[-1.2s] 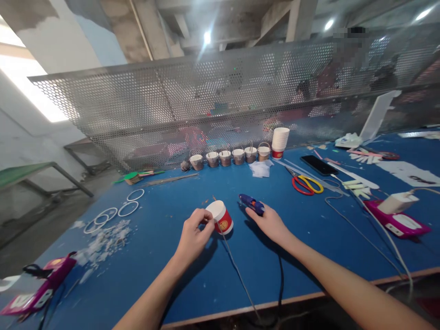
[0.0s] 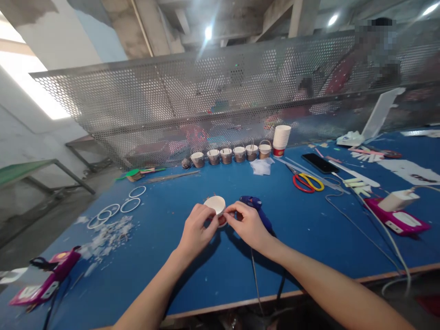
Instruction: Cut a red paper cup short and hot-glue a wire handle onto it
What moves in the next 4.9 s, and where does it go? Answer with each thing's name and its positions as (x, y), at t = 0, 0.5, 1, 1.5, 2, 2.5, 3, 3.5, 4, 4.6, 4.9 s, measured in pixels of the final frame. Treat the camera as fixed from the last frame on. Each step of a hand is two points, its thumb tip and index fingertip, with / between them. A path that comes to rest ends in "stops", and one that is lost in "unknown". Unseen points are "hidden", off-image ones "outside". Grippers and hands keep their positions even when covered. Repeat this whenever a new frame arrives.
short red paper cup: (217, 209) (219, 213) (221, 214) (222, 217) (222, 218) (216, 208) (216, 204) (212, 203) stops
blue hot glue gun: (254, 207) (254, 207) (254, 207) (254, 207) (254, 207) (254, 207) (255, 208) (243, 199) (234, 215) stops
long grey wire: (254, 268) (255, 269) (256, 269) (256, 270) (256, 271) (238, 266) (238, 262) (234, 257) stops
left hand: (215, 215)/(215, 225) (218, 218)/(220, 223) (218, 218)/(221, 224) (216, 218)/(221, 222) (220, 220)/(221, 225) (210, 212)/(211, 215) (210, 210)/(211, 214) (207, 209)/(208, 212) stops
right hand: (226, 214)/(225, 219) (227, 214)/(227, 217) (229, 213)/(223, 214) (227, 216)/(224, 221) (226, 217)/(224, 222) (243, 202)/(238, 201) (253, 218)/(258, 213) (239, 207)/(241, 209) (231, 220)/(238, 226) stops

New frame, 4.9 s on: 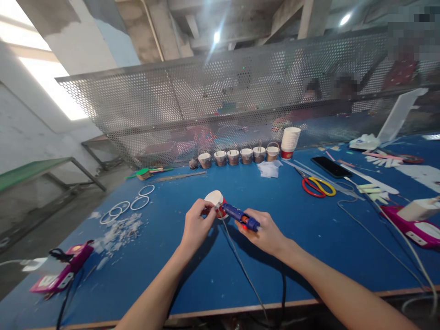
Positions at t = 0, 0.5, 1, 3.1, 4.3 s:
blue hot glue gun: (242, 218) (244, 216) (244, 215) (251, 200) (251, 205)
long grey wire: (241, 262) (241, 263) (242, 265) (237, 260) (259, 269)
left hand: (213, 208)/(215, 212) (213, 209)/(215, 213) (212, 209)/(214, 213) (210, 213)/(212, 216) (221, 216)/(222, 223)
right hand: (239, 223)/(242, 229) (240, 221)/(244, 227) (240, 221)/(245, 227) (246, 202)/(251, 204) (230, 223)/(232, 225)

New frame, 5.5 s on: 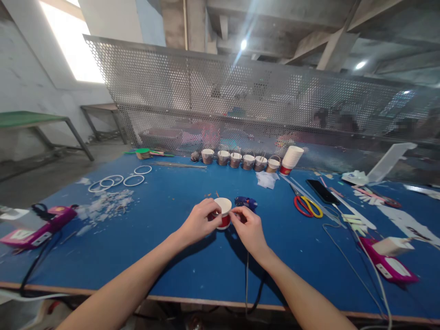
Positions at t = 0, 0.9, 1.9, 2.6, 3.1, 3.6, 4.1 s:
blue hot glue gun: (246, 204) (246, 204) (246, 204) (246, 204) (246, 204) (231, 211) (232, 215)
long grey wire: (247, 268) (247, 269) (246, 272) (230, 263) stops
left hand: (217, 215)/(218, 220) (215, 216)/(218, 221) (219, 214)/(221, 219) (212, 207)/(214, 212) (212, 207)/(213, 214) (217, 213)/(219, 219) (214, 208)/(215, 215)
right hand: (231, 213)/(229, 216) (231, 214)/(225, 212) (227, 216)/(224, 214) (264, 193)/(260, 198) (255, 196)/(255, 210) (227, 218)/(228, 221) (242, 226)/(238, 218)

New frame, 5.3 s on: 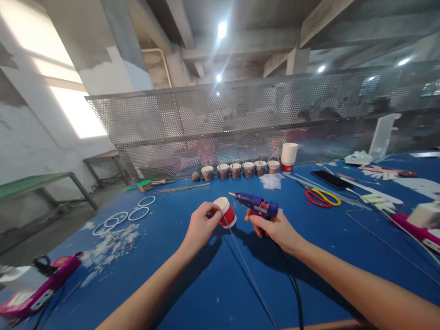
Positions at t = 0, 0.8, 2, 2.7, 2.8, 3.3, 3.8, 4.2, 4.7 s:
short red paper cup: (225, 214) (225, 214) (227, 220) (229, 219) stops
blue hot glue gun: (256, 205) (254, 232) (256, 230) (254, 235) (256, 231) (258, 230) (258, 228) (259, 227) (256, 233)
long grey wire: (247, 270) (241, 257) (242, 259) (242, 260) (242, 259) (241, 258) (239, 257) (239, 256) (243, 258)
left hand: (219, 213)/(221, 216) (222, 217)/(222, 223) stops
right hand: (249, 217)/(248, 218) (246, 235)/(256, 242) (249, 233)/(259, 241) (248, 239)/(256, 246) (250, 236)/(259, 244) (251, 235)/(261, 243) (250, 233)/(263, 242) (251, 232)/(264, 241) (250, 237)/(261, 246)

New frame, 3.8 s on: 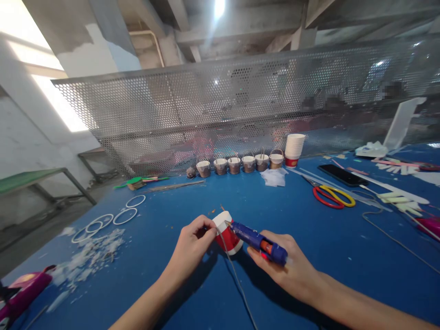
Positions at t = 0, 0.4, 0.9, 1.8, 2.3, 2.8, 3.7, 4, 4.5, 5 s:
short red paper cup: (227, 233) (227, 233) (226, 231) (226, 234) (227, 235) (225, 235) (214, 225) (211, 223) (215, 229) (219, 235)
blue hot glue gun: (260, 242) (262, 241) (259, 250) (264, 240) (266, 236) (263, 245) (266, 233) stops
long grey wire: (236, 280) (236, 279) (242, 280) (235, 280) (234, 281) (234, 282) (235, 292) (238, 304) (269, 307) (273, 311)
left hand: (216, 229)/(215, 237) (215, 229)/(215, 238) (217, 229)/(216, 238) (215, 230)/(212, 240) (214, 232)/(213, 242) (213, 233)/(211, 241) (203, 233)/(206, 244) (206, 233)/(209, 242) (214, 238)/(214, 247) (217, 239)/(215, 251)
right hand: (250, 249)/(266, 261) (252, 248)/(268, 260) (250, 255)/(264, 267) (252, 247)/(266, 258) (253, 245)/(266, 256) (250, 248)/(266, 259) (268, 210)/(269, 205) (220, 255)/(228, 245) (227, 240)/(225, 244) (233, 237)/(229, 243)

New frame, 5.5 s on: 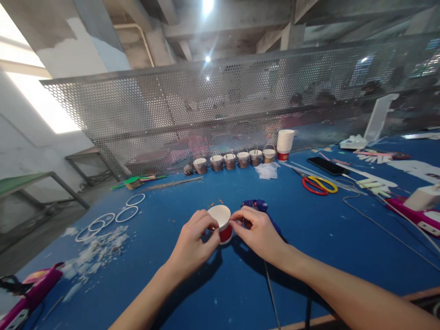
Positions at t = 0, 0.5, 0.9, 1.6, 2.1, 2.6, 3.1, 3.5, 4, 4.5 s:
short red paper cup: (221, 225) (222, 227) (221, 229) (223, 228) (221, 228) (218, 224) (215, 214) (213, 214) stops
blue hot glue gun: (259, 209) (259, 209) (259, 209) (259, 209) (259, 209) (259, 209) (259, 209) (253, 206) (246, 222) (241, 228)
long grey wire: (268, 278) (270, 278) (270, 279) (269, 284) (269, 287) (269, 287) (246, 276) (244, 276) stops
left hand: (216, 227)/(216, 238) (211, 229)/(214, 238) (207, 232)/(211, 240) (213, 229)/(221, 228) (222, 234)/(223, 235) (215, 226)/(214, 235) (206, 219)/(208, 222) stops
right hand: (233, 222)/(229, 226) (233, 221)/(230, 223) (233, 223)/(225, 223) (231, 229)/(227, 233) (229, 231)/(227, 237) (230, 234)/(226, 237) (272, 214)/(273, 211) (252, 217)/(250, 218) (236, 229)/(244, 237) (233, 234)/(243, 242)

